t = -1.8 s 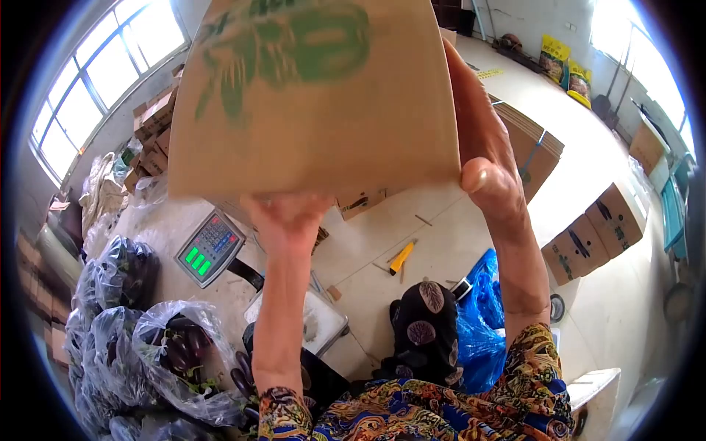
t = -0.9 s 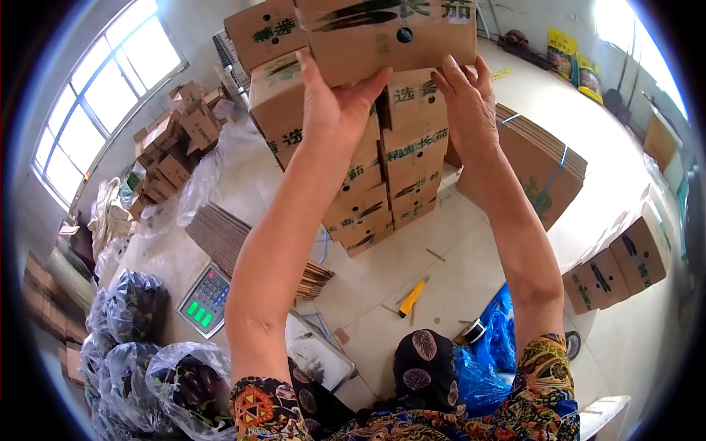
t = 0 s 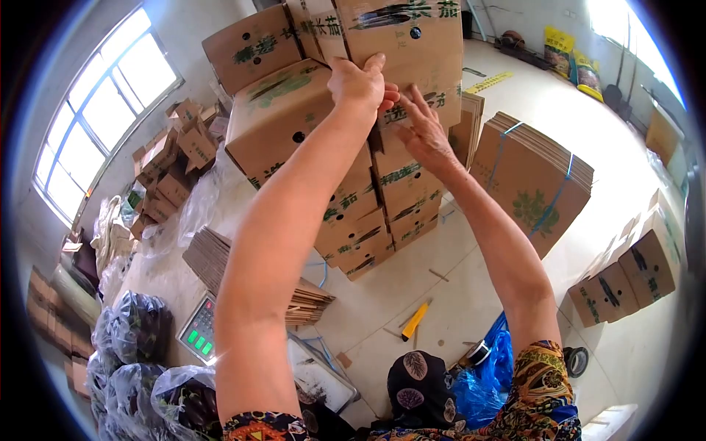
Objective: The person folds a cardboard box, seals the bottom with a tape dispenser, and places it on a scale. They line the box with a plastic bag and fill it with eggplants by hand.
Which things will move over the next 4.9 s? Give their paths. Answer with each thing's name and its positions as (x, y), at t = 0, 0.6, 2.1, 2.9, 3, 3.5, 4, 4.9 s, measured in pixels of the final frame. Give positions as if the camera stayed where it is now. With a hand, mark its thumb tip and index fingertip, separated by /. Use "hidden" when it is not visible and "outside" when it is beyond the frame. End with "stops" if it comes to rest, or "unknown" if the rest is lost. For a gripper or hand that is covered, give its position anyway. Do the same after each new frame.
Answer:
sealed cardboard box with green print: (392, 31) (399, 50) hidden hidden hidden hidden hidden hidden
foldable cardboard box: (221, 251) (221, 251) (305, 259) (341, 293) (325, 286) (268, 378) (307, 386) (289, 378)
left hand: (382, 56)/(370, 68) (383, 120)/(348, 102) outside/(273, 435) outside/(303, 436) outside/(304, 436) (178, 413)/(180, 394) (199, 377)/(193, 366) (219, 405)/(203, 388)
right hand: (396, 131)/(401, 93) (407, 170)/(404, 141) (274, 271)/(278, 261) (335, 306)/(342, 292) (332, 318)/(339, 301) outside (249, 426)/(257, 414) (244, 368)/(238, 349)

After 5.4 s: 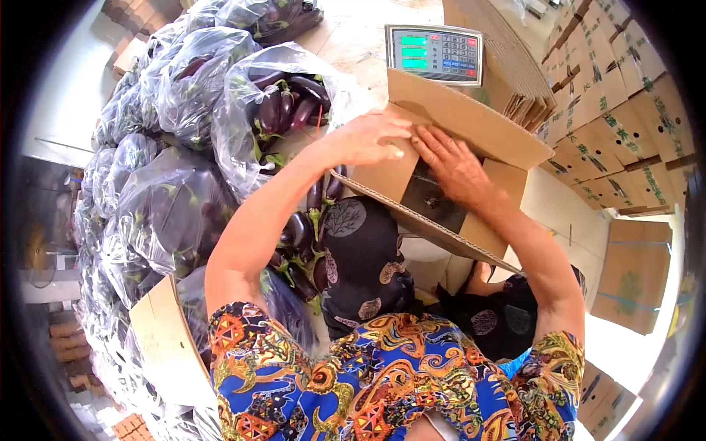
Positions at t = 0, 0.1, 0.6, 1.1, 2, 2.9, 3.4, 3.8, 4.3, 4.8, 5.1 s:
foldable cardboard box: (436, 171) (436, 167) (456, 164) (439, 175) (445, 170) (433, 192) (431, 183) (439, 178) (440, 186) (447, 183) (453, 187)
yellow tape dispenser: hidden hidden hidden hidden hidden (535, 330) (533, 318) (535, 245) (508, 249) (558, 240) (608, 206)
left hand: (403, 154)/(410, 132) (376, 123)/(391, 116) (390, 113)/(373, 94) (369, 101)/(377, 103) (404, 111)/(400, 99) (375, 102)/(374, 98) (378, 94)/(375, 93) (384, 97)/(381, 91) (384, 95)/(382, 91) (384, 99)/(389, 96) (401, 109)/(404, 106)
right hand: (440, 165)/(420, 136) (439, 168)/(415, 139) (482, 131)/(471, 101) (459, 202)/(471, 152) (499, 155)/(526, 144) (548, 300)/(553, 294) (533, 331)/(540, 321) (529, 263)/(542, 252) (517, 261)/(523, 248) (555, 246)/(562, 232) (606, 222)/(603, 199)

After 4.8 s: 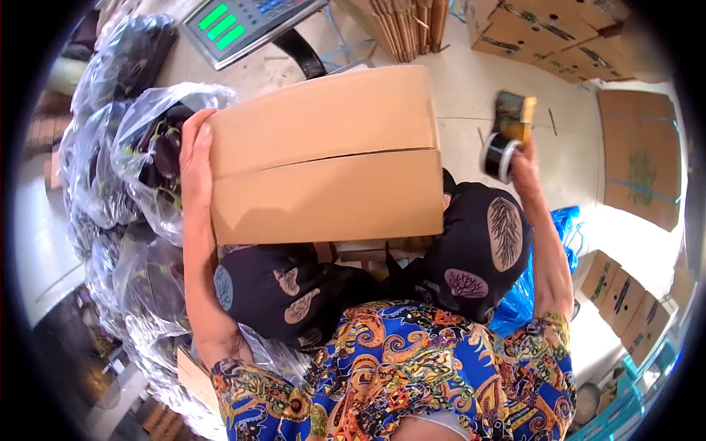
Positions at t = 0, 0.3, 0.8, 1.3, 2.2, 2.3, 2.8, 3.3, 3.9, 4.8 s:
foldable cardboard box: (325, 158) (333, 158) (324, 161) (314, 179) (284, 217) (284, 217) (284, 217) (284, 217) (267, 196) (255, 242)
yellow tape dispenser: (509, 137) (554, 102) (349, 100) (307, 122) (311, 130) (310, 127) (314, 131) (301, 134) (314, 133) (320, 135)
left hand: (208, 125)/(215, 113) (230, 120)/(237, 108) (239, 119)/(241, 107) (241, 117)/(243, 102) (223, 154)/(240, 152) (221, 155)/(238, 158) (185, 178)/(193, 180) (249, 157)/(259, 159) (266, 150)/(272, 147) (255, 102)/(240, 88)
right hand: (507, 145)/(511, 125) (557, 131)/(543, 91) (314, 208)/(341, 61) (307, 175)/(303, 101) (309, 186)/(285, 116) (310, 184)/(285, 114) (312, 191)/(289, 123) (296, 187)/(273, 125) (305, 185)/(262, 133) (334, 181)/(311, 124)

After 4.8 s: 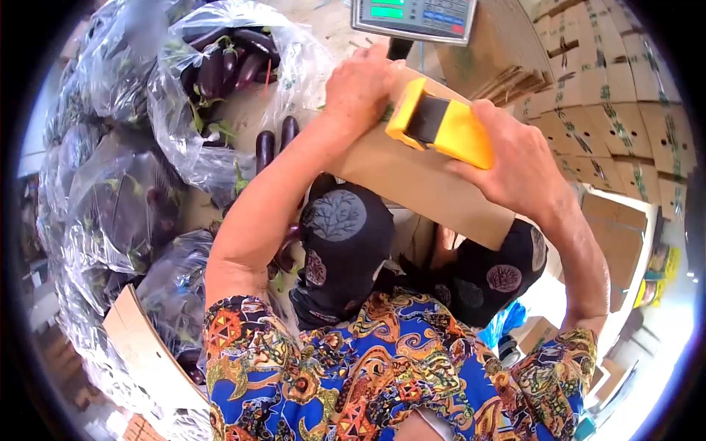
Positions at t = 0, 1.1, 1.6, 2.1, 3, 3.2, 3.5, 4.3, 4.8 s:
foldable cardboard box: (425, 171) (465, 156) (449, 153) (456, 157) (494, 168) (460, 163) (427, 150) (468, 160) (440, 156)
yellow tape dispenser: (439, 126) (493, 190) (495, 213) (513, 192) stops
left hand: (400, 67)/(385, 47) (388, 67)/(371, 49) (374, 65)/(364, 50) (376, 67)/(371, 51) (390, 63)/(379, 50) (389, 60)/(377, 47) (354, 46)/(339, 40) (413, 87)/(384, 63) (386, 102)/(383, 82)
right hand: (464, 165)/(476, 114) (493, 211)/(514, 187) (500, 231)/(518, 215) (477, 193)/(474, 187) (511, 155)/(503, 138) (475, 165)/(473, 155) (457, 163)/(452, 161) (431, 226)/(422, 217) (475, 123)/(474, 130)

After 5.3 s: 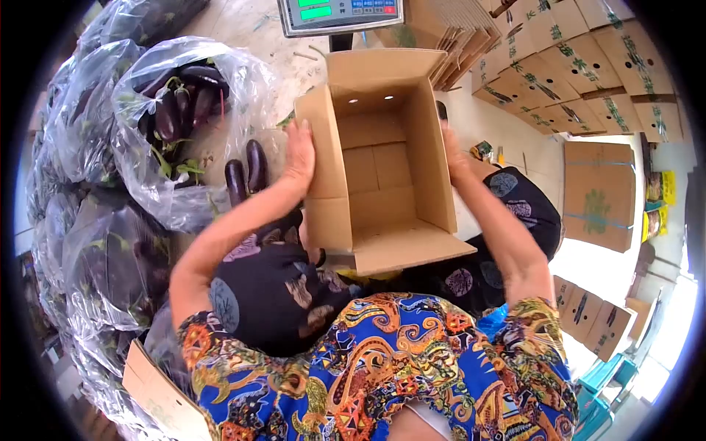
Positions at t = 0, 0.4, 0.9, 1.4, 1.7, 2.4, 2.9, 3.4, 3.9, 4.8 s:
foldable cardboard box: (381, 165) (381, 180) (367, 162) stops
blue plastic bag: (491, 322) (491, 322) (491, 322) (516, 285) (578, 277) (610, 232) (411, 142) (435, 156) (451, 163) (489, 176)
left hand: (303, 123)/(309, 120) (299, 145)/(308, 146) (234, 128)/(240, 123) (368, 85)/(368, 76) (523, 271)/(521, 252) (468, 100)/(464, 89) (311, 131)/(323, 110) (423, 135)/(401, 105) (450, 138)/(438, 113) (460, 112)/(466, 111)
right hand: (429, 132)/(427, 138) (425, 167)/(426, 165) (535, 236)/(544, 223) (525, 262)/(521, 254) (579, 243)/(577, 233) (664, 169)/(664, 151) (417, 175)/(404, 165) (381, 228)/(366, 217) (468, 246)/(469, 222) (525, 148)/(541, 118)

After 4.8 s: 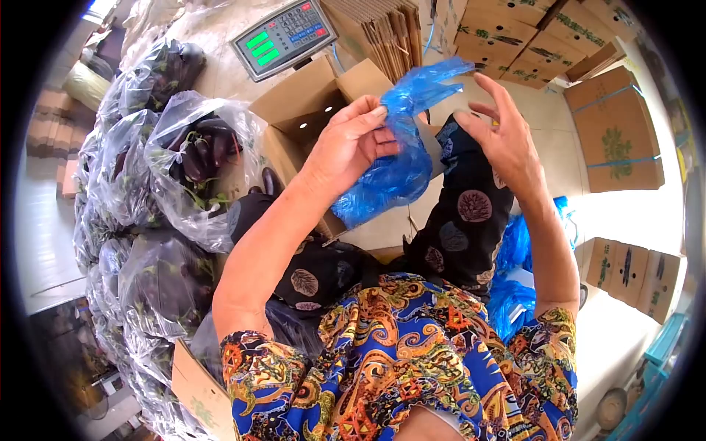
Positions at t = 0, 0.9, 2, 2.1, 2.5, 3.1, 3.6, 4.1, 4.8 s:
blue plastic bag: (395, 149) (361, 123) (292, 144) (300, 138) (286, 134) (267, 125) (275, 141) (282, 182) (320, 183)
left hand: (384, 106)/(392, 103) (294, 119)/(295, 114) (216, 132)/(224, 132) (218, 132)/(226, 132) (201, 139)/(210, 137) (209, 142)/(217, 144) (203, 135)/(210, 134) (218, 171)/(223, 169) (246, 158)/(250, 156)
right hand: (459, 113)/(479, 80) (390, 116)/(391, 123) (337, 110)/(329, 79) (320, 104)/(312, 69) (317, 145)/(312, 106) (302, 113)/(276, 78) (304, 213)/(293, 186) (329, 287)/(320, 277) (383, 278)/(365, 261)

